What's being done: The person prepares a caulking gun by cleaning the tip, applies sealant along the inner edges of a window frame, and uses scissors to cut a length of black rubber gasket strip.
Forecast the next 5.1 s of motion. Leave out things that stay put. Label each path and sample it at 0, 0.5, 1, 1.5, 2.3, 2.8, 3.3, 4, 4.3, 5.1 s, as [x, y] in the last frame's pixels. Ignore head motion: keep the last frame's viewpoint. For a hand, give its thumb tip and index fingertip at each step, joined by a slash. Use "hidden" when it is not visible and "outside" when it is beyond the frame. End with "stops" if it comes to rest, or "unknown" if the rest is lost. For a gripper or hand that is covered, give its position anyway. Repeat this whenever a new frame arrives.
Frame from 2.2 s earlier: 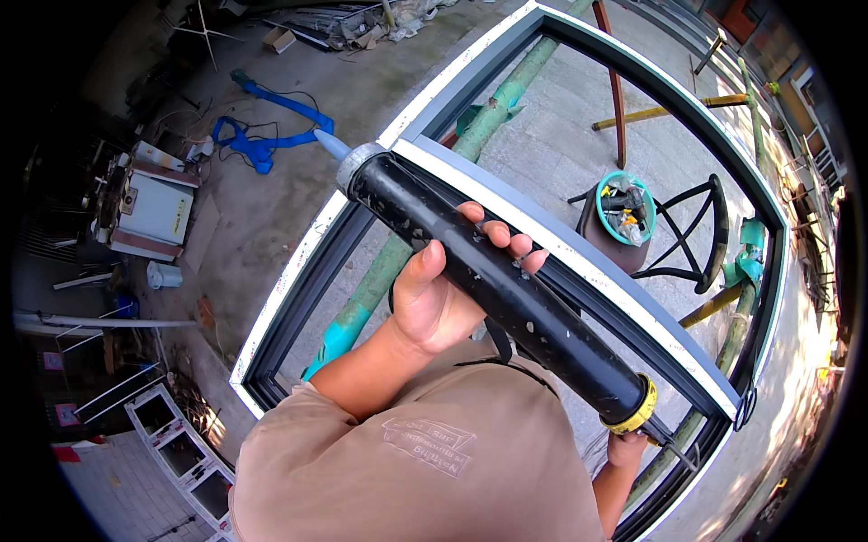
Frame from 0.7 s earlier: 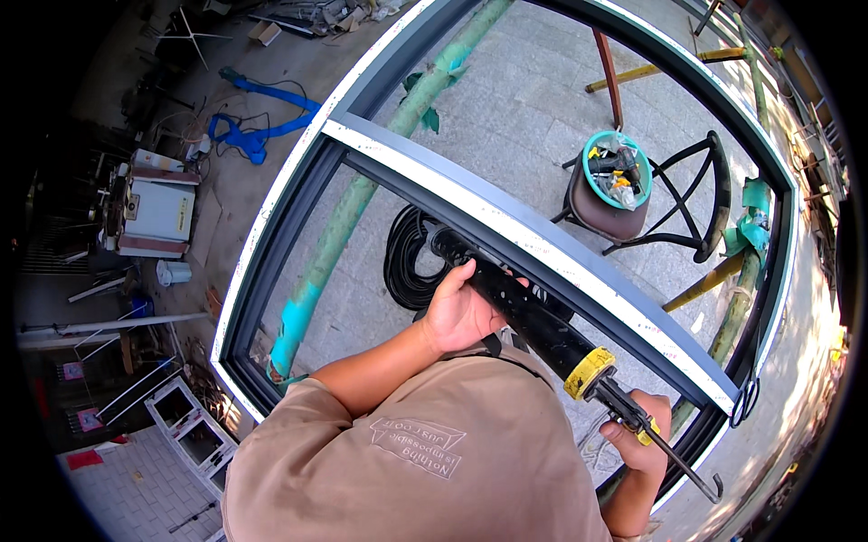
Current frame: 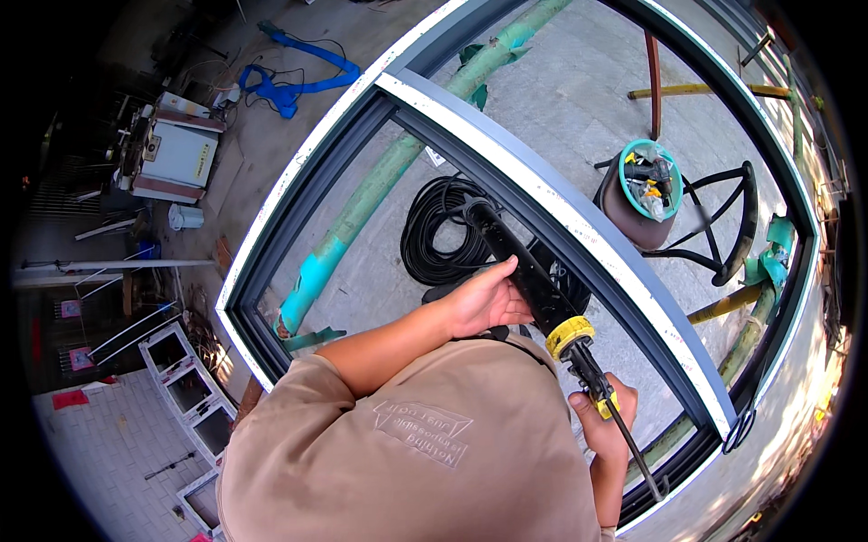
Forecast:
black and yellow caulking gun: [549, 309] [561, 300] [550, 306] [561, 321] [589, 359] [597, 363] [603, 369] [594, 354] [588, 360] [618, 317]
left hand: [515, 257]/[544, 283] [530, 274]/[546, 299] [520, 297]/[520, 305] [596, 207]/[598, 205] [614, 221]/[608, 209] [616, 220]/[606, 206] [617, 222]/[608, 209] [613, 227]/[605, 218] [613, 228]/[602, 220] [646, 276]/[650, 262]
right hand: [567, 395]/[590, 402] [584, 386]/[595, 388] [554, 376]/[568, 381] [553, 383]/[566, 387] [567, 405]/[569, 412] [574, 403]/[576, 405] [582, 396]/[575, 408] [591, 366]/[591, 384] [601, 358]/[610, 359] [612, 335]/[620, 332]

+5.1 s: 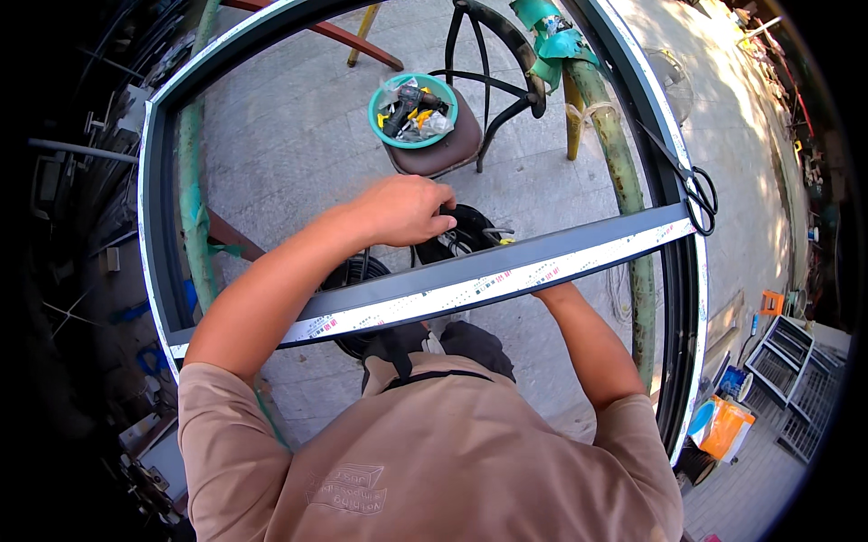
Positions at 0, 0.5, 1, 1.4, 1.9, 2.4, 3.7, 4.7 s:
black and yellow caulking gun: [499, 240] [499, 234] [501, 225] [513, 225] [519, 198] [543, 152] [513, 119] [506, 129]
left hand: [447, 226]/[443, 206] [488, 233]/[464, 227] [473, 192]/[467, 214] [465, 194]/[473, 211] [454, 186]/[468, 211] [432, 305]/[423, 261] [438, 304]/[405, 270] [415, 241]/[414, 232]
right hand: [511, 257]/[516, 245] [491, 259]/[501, 256] [491, 248]/[505, 246] [495, 242]/[503, 241] [513, 218]/[509, 232] [542, 160]/[541, 175] [527, 135]/[538, 138] [487, 299]/[492, 295]

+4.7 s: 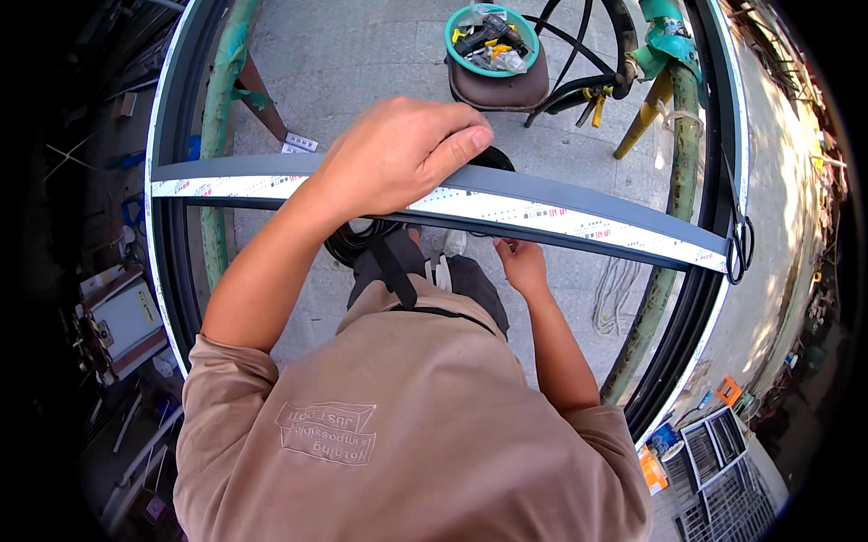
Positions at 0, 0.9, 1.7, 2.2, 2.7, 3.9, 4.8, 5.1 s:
large black scissors: [736, 221] [742, 225] [748, 224] [682, 77] [522, 57] [522, 84] hidden hidden
left hand: [482, 138]/[477, 133] [456, 89]/[467, 98] [491, 137]/[489, 132] [492, 97]/[488, 100] [475, 311]/[464, 295] [451, 246]/[452, 242] [407, 241]/[412, 242] [404, 235]/[400, 236]
right hand: [497, 244]/[503, 243] [751, 249]/[763, 242] [737, 227]/[752, 239] [678, 125]/[701, 99] [526, 105]/[537, 67] [527, 119]/[537, 83] unknown

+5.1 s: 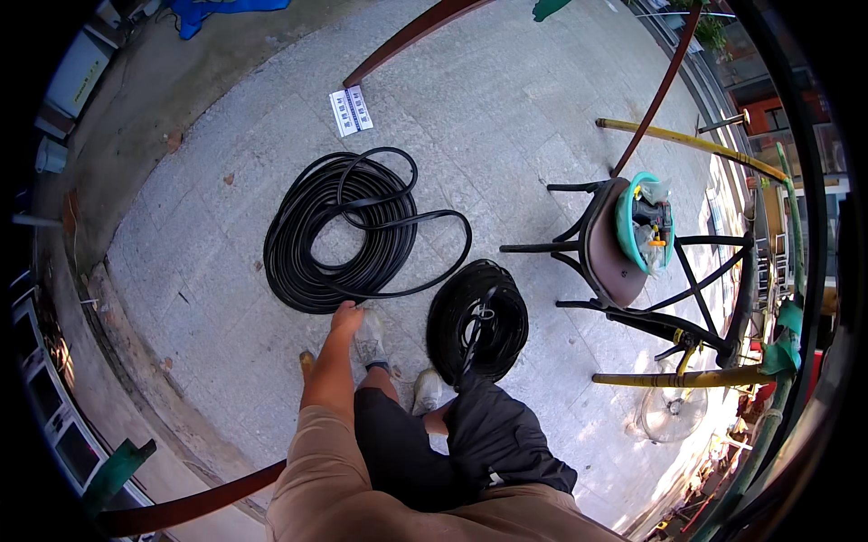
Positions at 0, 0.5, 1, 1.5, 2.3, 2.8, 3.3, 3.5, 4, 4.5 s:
large black scissors: hidden hidden hidden [817, 322] [818, 331] [833, 322] [836, 339] hidden hidden [838, 202]
coiled black rubber gasket strip: [340, 232] [340, 232] [376, 278] [441, 297] hidden hidden hidden hidden hidden hidden
left hand: [361, 309]/[351, 303] [364, 284]/[363, 279] [401, 290]/[364, 267] [432, 333]/[434, 319] [756, 500]/[750, 394] unknown

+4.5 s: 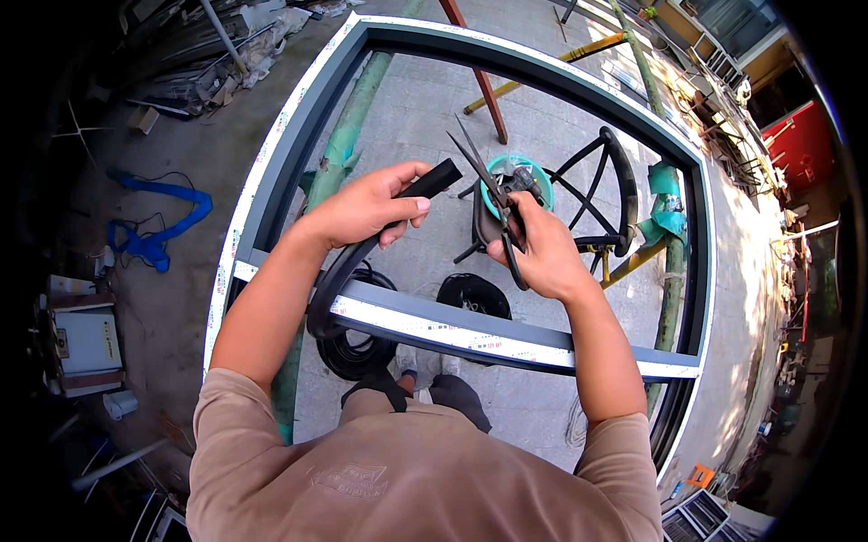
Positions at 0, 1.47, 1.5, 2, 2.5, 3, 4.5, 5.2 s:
large black scissors: [499, 199] [480, 213] [480, 213] [508, 184] [482, 196] [425, 276] [430, 252] [449, 248]
coiled black rubber gasket strip: [400, 206] [393, 213] [393, 213] [395, 204] [354, 233] [333, 279] [339, 285] [371, 297]
left hand: [430, 207]/[441, 189] [427, 210]/[433, 204] [427, 210]/[433, 203] [425, 175]/[441, 187] [349, 209]/[394, 208] [363, 286]/[353, 257] [361, 286]/[369, 266] [388, 308]/[405, 303]
right hand: [485, 249]/[508, 206] [487, 260]/[519, 235] [488, 258]/[520, 235] [493, 227]/[529, 210] [468, 247]/[504, 219] [452, 321]/[467, 269] [444, 305]/[464, 257] [440, 306]/[456, 269]

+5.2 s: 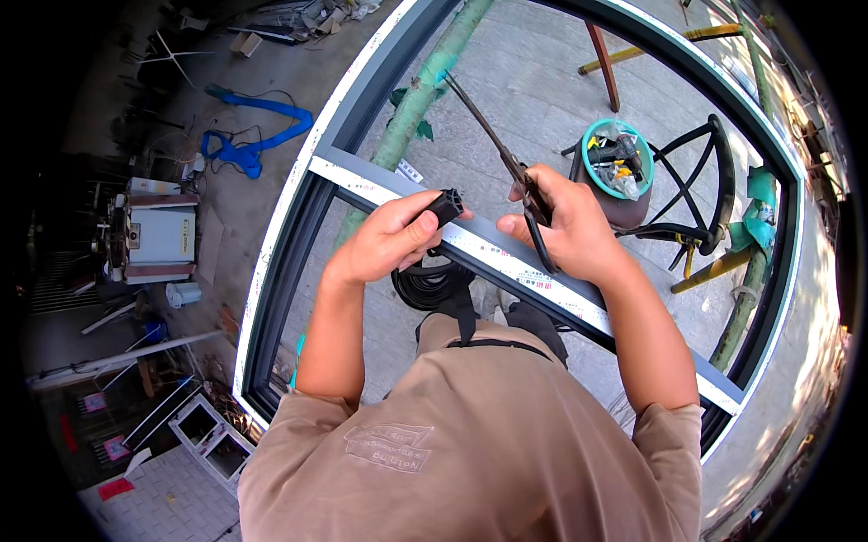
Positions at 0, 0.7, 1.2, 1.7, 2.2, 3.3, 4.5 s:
large black scissors: [518, 173] [521, 206] [538, 194] [508, 214] [546, 238] [561, 240] [558, 258]
coiled black rubber gasket strip: [437, 213] [474, 234] [472, 238] [407, 244] [441, 221] [483, 222] [463, 235]
left hand: [439, 214]/[463, 220] [476, 242]/[479, 253] [496, 266]/[487, 225] [421, 263]/[419, 228] [454, 244]/[455, 208] [501, 238]/[497, 207] [486, 254]/[476, 220]
right hand: [496, 229]/[523, 199] [488, 262]/[488, 218] [488, 257]/[511, 228] [488, 284]/[514, 226] [540, 308]/[578, 242] [553, 295]/[599, 267] [555, 317]/[603, 271]

